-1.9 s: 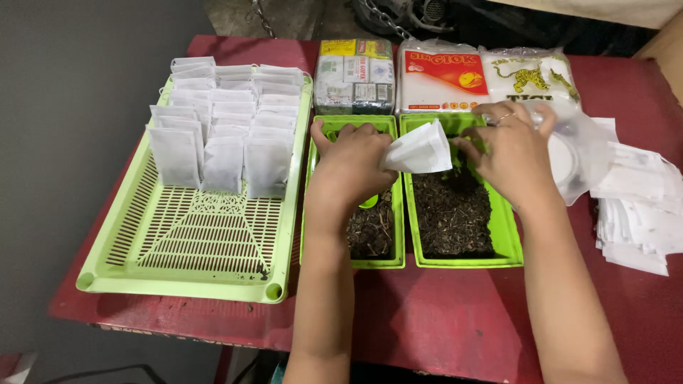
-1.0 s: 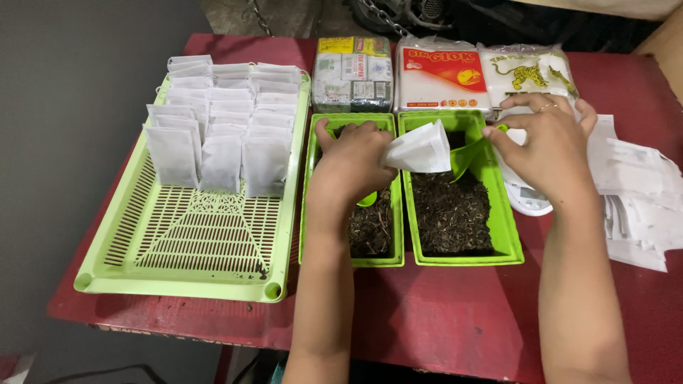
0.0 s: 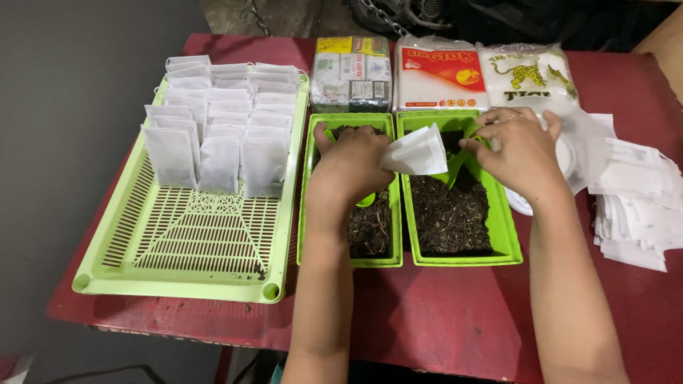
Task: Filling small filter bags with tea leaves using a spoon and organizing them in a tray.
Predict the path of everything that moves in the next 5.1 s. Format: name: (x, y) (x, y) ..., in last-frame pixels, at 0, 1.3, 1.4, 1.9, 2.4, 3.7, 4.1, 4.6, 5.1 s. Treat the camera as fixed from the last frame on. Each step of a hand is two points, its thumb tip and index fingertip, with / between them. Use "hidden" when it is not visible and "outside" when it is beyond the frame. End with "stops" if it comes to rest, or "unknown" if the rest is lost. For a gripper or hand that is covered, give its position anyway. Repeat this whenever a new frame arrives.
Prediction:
white filter bag: (417, 154) (430, 156) (433, 155) (439, 142) (424, 130) (446, 128) (445, 144) (454, 138) (450, 147)
green plastic spoon: (458, 162) (504, 124) (505, 123) (505, 121) (519, 93) (474, 171) stops
left hand: (376, 172)/(382, 168) (409, 184)/(398, 169) (416, 183)/(401, 177) (429, 172)/(408, 163) (414, 162)/(398, 156) (445, 178)/(428, 135) (438, 154)/(427, 158) (443, 167)/(424, 148) (444, 156)/(442, 129)
right hand: (463, 143)/(468, 146) (551, 91)/(549, 101) (549, 92)/(551, 100) (551, 140)/(546, 117) (586, 127)/(582, 97) (466, 134)/(476, 132) (452, 153)/(454, 147) (484, 121)/(490, 133) (450, 159)/(457, 144)

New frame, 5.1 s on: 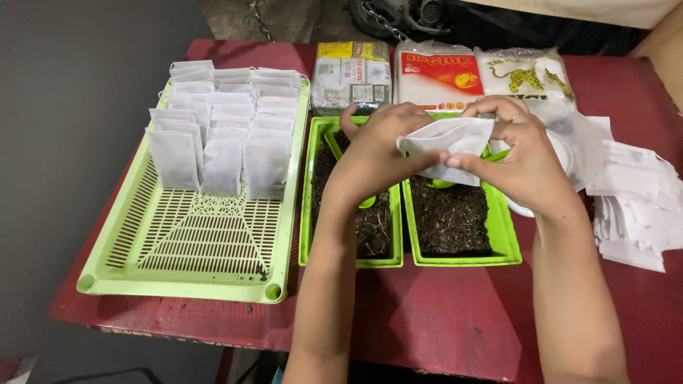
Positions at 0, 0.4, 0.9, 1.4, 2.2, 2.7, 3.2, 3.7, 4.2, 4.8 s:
white filter bag: (448, 148) (450, 160) (462, 139) (447, 147) (453, 147) (461, 138) (445, 134) stops
green plastic spoon: (482, 163) (482, 163) (482, 163) (482, 163) (482, 163) (482, 163) (462, 171) (441, 168) stops
left hand: (442, 157)/(440, 132) (445, 164)/(440, 146) (456, 141)/(434, 137) (443, 135)/(440, 133) (476, 184)/(446, 108) (437, 181)/(422, 153) (417, 176)/(400, 150) (420, 180)/(403, 151) (418, 178)/(402, 151) (416, 179)/(400, 157)
right hand: (448, 161)/(455, 145) (451, 149)/(456, 146) (454, 133)/(485, 137) (457, 147)/(450, 115) (478, 125)/(479, 117) (492, 130)/(490, 113) (486, 147)/(521, 161) (483, 150)/(467, 136) (473, 167)/(479, 159) (477, 160)/(471, 123)

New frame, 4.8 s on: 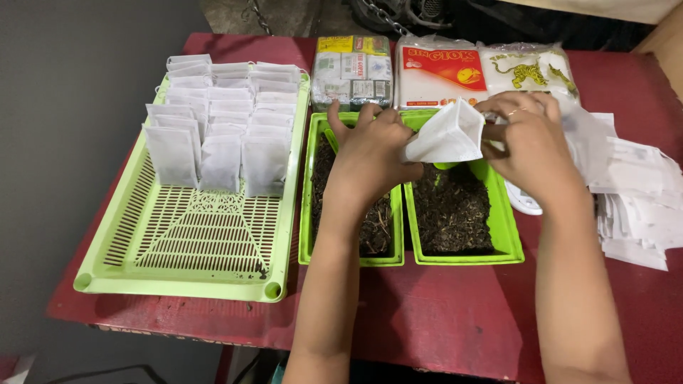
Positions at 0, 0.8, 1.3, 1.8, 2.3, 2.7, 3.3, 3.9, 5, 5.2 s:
white filter bag: (447, 135) (439, 133) (440, 132) (433, 142) (429, 151) (422, 153) (440, 155) (423, 141) (454, 130) (456, 130)
green plastic spoon: (446, 164) (453, 167) (462, 163) (470, 160) (498, 145) (526, 127) (521, 119) (485, 145) (478, 169) (478, 169)
left hand: (419, 177)/(403, 154) (415, 169)/(396, 159) (416, 169)/(395, 157) (413, 174)/(389, 171) (400, 176)/(384, 177) (387, 173)/(378, 175) (432, 190)/(410, 185) (415, 172)/(389, 171) (442, 184)/(418, 149) (439, 150)/(427, 131)
right hand: (480, 157)/(475, 120) (473, 159)/(475, 151) (475, 125)/(486, 119) (481, 138)/(484, 135) (526, 108)/(529, 111) (587, 82)/(576, 91) (577, 130)/(562, 108) (504, 113)/(515, 115) (474, 130)/(480, 131) (485, 124)/(483, 126)

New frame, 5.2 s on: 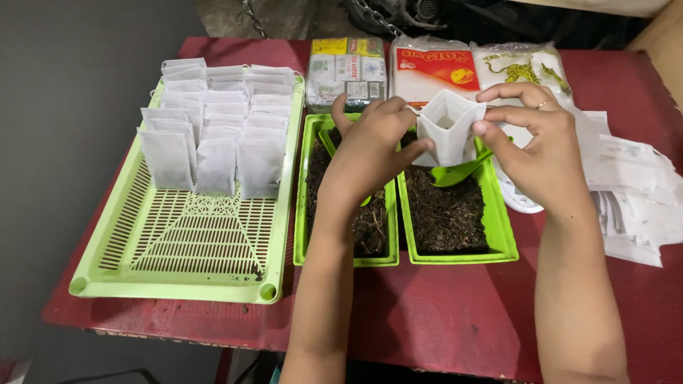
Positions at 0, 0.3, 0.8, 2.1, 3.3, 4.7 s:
white filter bag: (446, 130) (442, 148) (457, 127) (458, 102) (463, 106) (472, 123)
left hand: (430, 150)/(419, 131) (436, 155)/(433, 153) (448, 183)/(445, 133) (457, 142)/(444, 134) (446, 154)/(426, 146) (455, 140)/(442, 144)
right hand: (474, 123)/(472, 126) (447, 146)/(454, 143) (490, 120)/(492, 110) (459, 137)/(452, 125) (456, 147)/(456, 138) (467, 135)/(462, 127)

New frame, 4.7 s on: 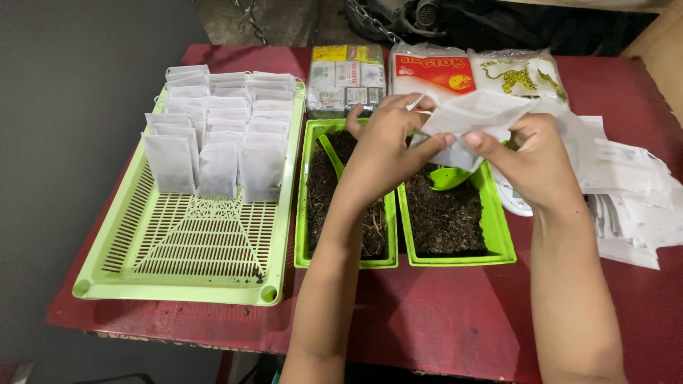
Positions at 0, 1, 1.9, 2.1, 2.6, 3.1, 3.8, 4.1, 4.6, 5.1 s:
white filter bag: (467, 127) (461, 130) (451, 153) (447, 153) (453, 157) (450, 146) (453, 153) (450, 141) (445, 141) (443, 141)
left hand: (451, 143)/(438, 147) (454, 120)/(444, 111) (455, 139)/(456, 123) (456, 140)/(445, 107) (470, 153)/(479, 128) (448, 126)/(451, 124) (454, 197)/(431, 162) (435, 185)/(417, 157) (427, 183)/(401, 158) (425, 181)/(403, 156)
right hand: (463, 138)/(458, 131) (463, 136)/(469, 124) (467, 141)/(464, 126) (466, 139)/(468, 125) (463, 134)/(467, 123) (479, 128)/(481, 117) (483, 143)/(487, 129) (501, 101)/(491, 87) (488, 152)/(499, 157) (479, 139)/(479, 134)

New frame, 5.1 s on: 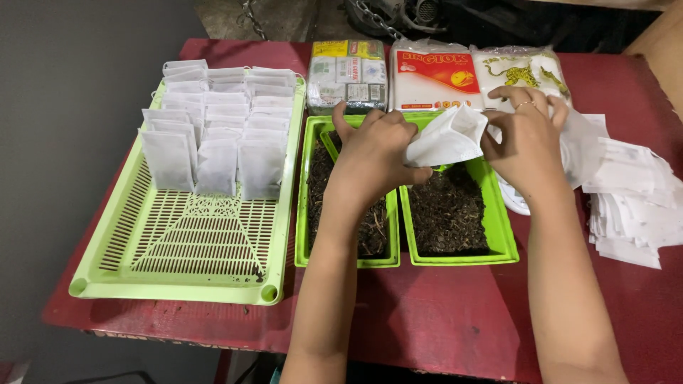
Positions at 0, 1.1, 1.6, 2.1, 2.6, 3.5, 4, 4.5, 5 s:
white filter bag: (447, 139) (413, 142) (432, 155) (429, 148) (426, 136) (450, 129) (468, 125) (471, 110) (471, 110)
green plastic spoon: hidden (496, 128) (509, 117) (511, 102) (468, 166) (463, 177) stops
left hand: (428, 179)/(405, 154) (393, 176)/(376, 156) (412, 191)/(395, 184) (423, 181)/(401, 176) (415, 167)/(395, 160) (444, 175)/(425, 154) (452, 168)/(445, 138) (444, 152)/(442, 148) (451, 162)/(426, 158)
right hand: (482, 136)/(483, 132) (535, 102)/(547, 100) (570, 84)/(567, 94) (584, 99)/(574, 92) (490, 135)/(493, 133) (464, 146)/(476, 143) (503, 108)/(510, 113) (470, 136)/(471, 130) (459, 139)/(464, 121)

